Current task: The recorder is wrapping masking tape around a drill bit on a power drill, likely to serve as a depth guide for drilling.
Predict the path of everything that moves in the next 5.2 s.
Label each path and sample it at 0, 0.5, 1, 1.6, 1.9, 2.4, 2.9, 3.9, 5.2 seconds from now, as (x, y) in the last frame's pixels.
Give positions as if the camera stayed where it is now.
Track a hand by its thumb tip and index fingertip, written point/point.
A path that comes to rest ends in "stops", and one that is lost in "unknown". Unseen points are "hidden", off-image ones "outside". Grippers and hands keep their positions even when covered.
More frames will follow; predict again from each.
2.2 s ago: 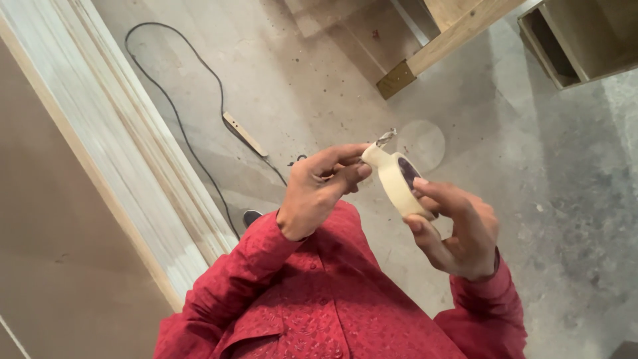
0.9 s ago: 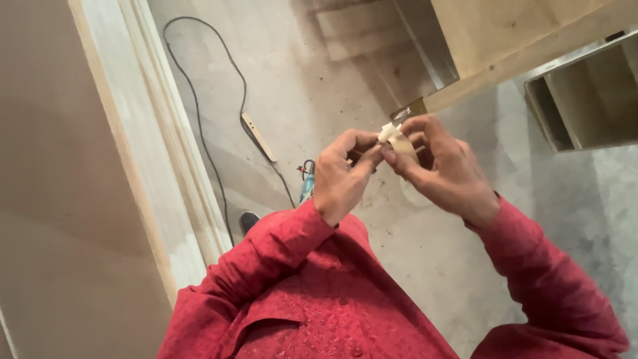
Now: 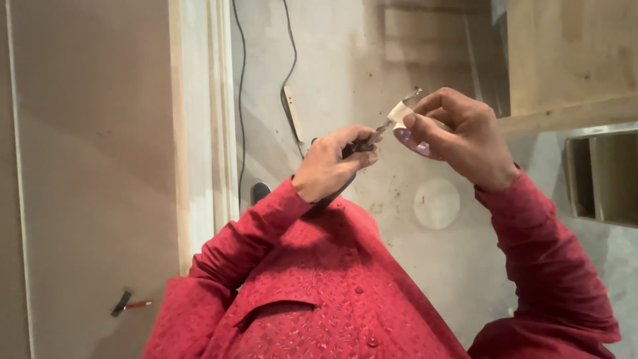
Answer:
roll of masking tape: (414, 138) (396, 135) (404, 111) (470, 139) (493, 179) (551, 189) (562, 191) (547, 192) (554, 198)
blue corded power drill with bit: (334, 186) (333, 158) (331, 187) (419, 236) (455, 247) (463, 243) (446, 229) (457, 232) (459, 228)
left hand: (375, 159)/(380, 141) (365, 154)/(362, 129) (369, 155)/(374, 131) (457, 183)/(452, 210) (487, 211)/(478, 229) (520, 214)/(512, 221) (491, 178)/(498, 184) (504, 186)/(493, 206) (498, 188)/(488, 201)
right hand: (413, 119)/(416, 116) (391, 123)/(399, 125) (411, 107)/(410, 106) (499, 161)/(525, 113) (517, 194)/(502, 162) (565, 212)/(522, 186) (525, 256)/(552, 224) (545, 203)/(563, 176) (550, 191)/(561, 188)

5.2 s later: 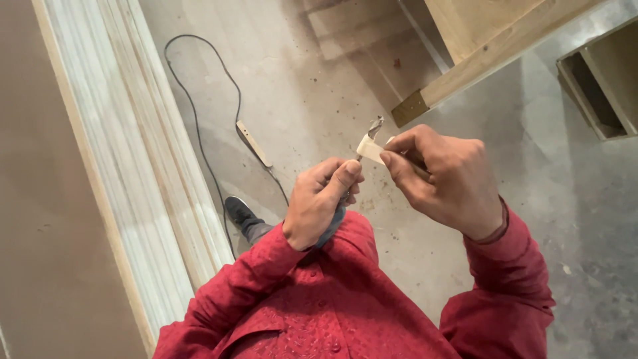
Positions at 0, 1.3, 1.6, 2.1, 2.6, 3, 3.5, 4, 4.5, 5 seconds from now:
roll of masking tape: (394, 160) (346, 148) (354, 165) (354, 166) (327, 171) (354, 186) (378, 181) (375, 151) (358, 143) (365, 143)
blue corded power drill with bit: (331, 221) (328, 231) (338, 225) (338, 206) (323, 206) (312, 206) (321, 218) (318, 191) stops
left hand: (352, 166)/(361, 181) (357, 184)/(365, 202) (366, 193)/(374, 202) (371, 197)/(383, 194) (355, 192)/(358, 168) (336, 168)/(347, 174) (341, 165)/(351, 177) (347, 164)/(354, 164) (345, 154)/(345, 150) (341, 154)/(347, 158)
right hand: (386, 154)/(397, 146) (385, 154)/(377, 146) (390, 165)/(360, 135) (376, 183)/(333, 161) (324, 239)/(297, 198) (342, 241)/(362, 200) (386, 211)/(396, 163) (374, 153)/(372, 132) (346, 151)/(357, 143) (363, 140)/(372, 141)

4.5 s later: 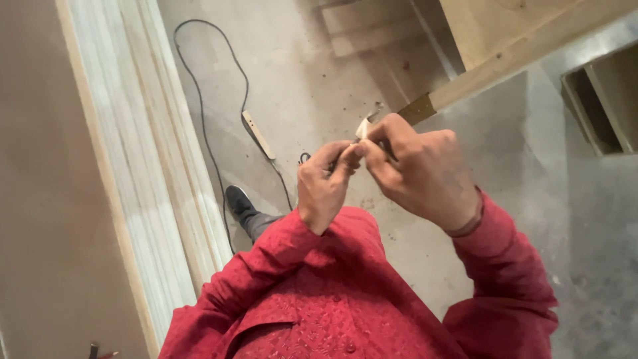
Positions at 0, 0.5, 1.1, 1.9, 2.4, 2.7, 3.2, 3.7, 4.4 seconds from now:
roll of masking tape: (376, 138) (379, 139) (382, 117) (371, 162) (369, 166) (410, 192) (429, 180) (418, 167) (400, 141)
blue corded power drill with bit: (324, 179) (325, 181) (331, 217) (344, 229) (347, 217) (339, 195) (344, 192) (344, 186) (332, 179)
left hand: (358, 149)/(357, 145) (355, 149)/(358, 154) (364, 155)/(373, 173) (394, 196)/(395, 203) (390, 185)/(396, 180) (376, 168)/(389, 176) (384, 170)/(388, 178) (380, 168)/(383, 167) (378, 153)/(371, 157)
right hand: (363, 144)/(375, 138) (378, 136)/(386, 138) (395, 134)/(400, 127) (425, 142)/(393, 131) (397, 225)/(367, 186) (433, 255)/(437, 210) (455, 220)/(445, 182) (406, 177)/(409, 144) (389, 145)/(400, 136)

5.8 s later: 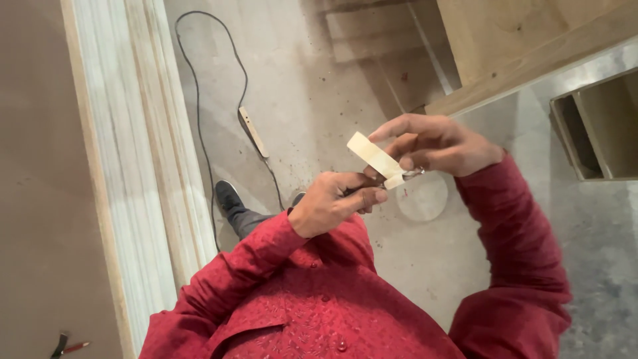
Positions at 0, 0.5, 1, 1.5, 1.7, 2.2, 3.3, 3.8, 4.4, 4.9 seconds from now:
roll of masking tape: (373, 155) (351, 160) (395, 195) (394, 185) (389, 177) (379, 158) (338, 163) (328, 164) (330, 137) (348, 134)
blue corded power drill with bit: (339, 197) (334, 200) (323, 191) (323, 190) (323, 191) (303, 186) (329, 254) (326, 243) (334, 217) (328, 222)
left hand: (380, 195)/(385, 190) (365, 192)/(375, 180) (364, 176)/(368, 168) (363, 177)/(366, 173) (361, 176)/(363, 174) (356, 159)/(351, 155) (353, 198)/(370, 192) (347, 200)/(360, 183) (326, 158)/(339, 166) (342, 161)/(336, 195)
right hand: (407, 165)/(377, 137) (361, 191)/(346, 166) (391, 239)/(405, 191) (397, 204)/(399, 161) (391, 176)/(391, 150) (376, 156)/(387, 150) (371, 173)/(354, 162) (367, 184)/(357, 175) (344, 148)/(336, 135) (367, 164)/(361, 144)

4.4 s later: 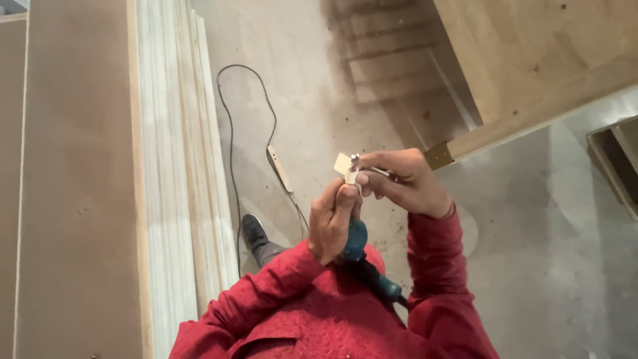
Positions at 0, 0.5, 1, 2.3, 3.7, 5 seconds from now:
roll of masking tape: (349, 167) (364, 161) (343, 174) (360, 102) (372, 172) (352, 180)
blue corded power drill with bit: (354, 242) (346, 246) (340, 239) (285, 180) (322, 242) (299, 219)
left hand: (346, 185)/(359, 194) (360, 187)/(354, 220) (333, 189)/(348, 199) (335, 143)/(337, 130) (357, 174)/(356, 193) (362, 191)/(340, 194)
right hand: (363, 176)/(355, 164) (382, 189)/(376, 171) (353, 195)/(343, 173) (354, 131)/(349, 107) (365, 153)/(362, 161) (368, 190)/(365, 185)

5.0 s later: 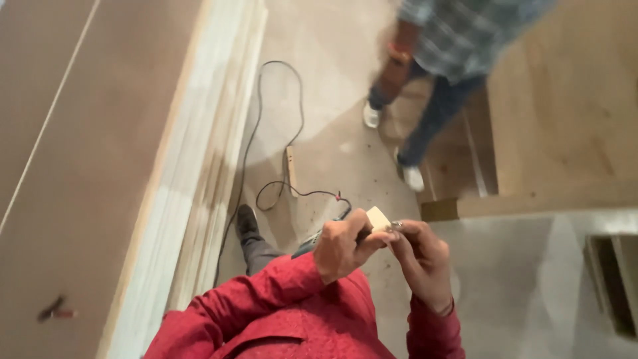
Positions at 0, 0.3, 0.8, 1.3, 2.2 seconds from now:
roll of masking tape: (380, 220) (381, 241) (344, 193) (258, 155) (126, 155)
blue corded power drill with bit: (319, 241) (302, 244) (257, 221) (190, 191) (121, 176)
left hand: (389, 235)/(364, 230) (376, 232)/(353, 230) (312, 196)/(297, 200) (243, 160)/(234, 165) (172, 165)/(160, 178)
right hand: (393, 235)/(391, 229) (388, 228)/(384, 228) (359, 174)/(353, 174) (255, 141)/(253, 141) (141, 168)/(126, 157)

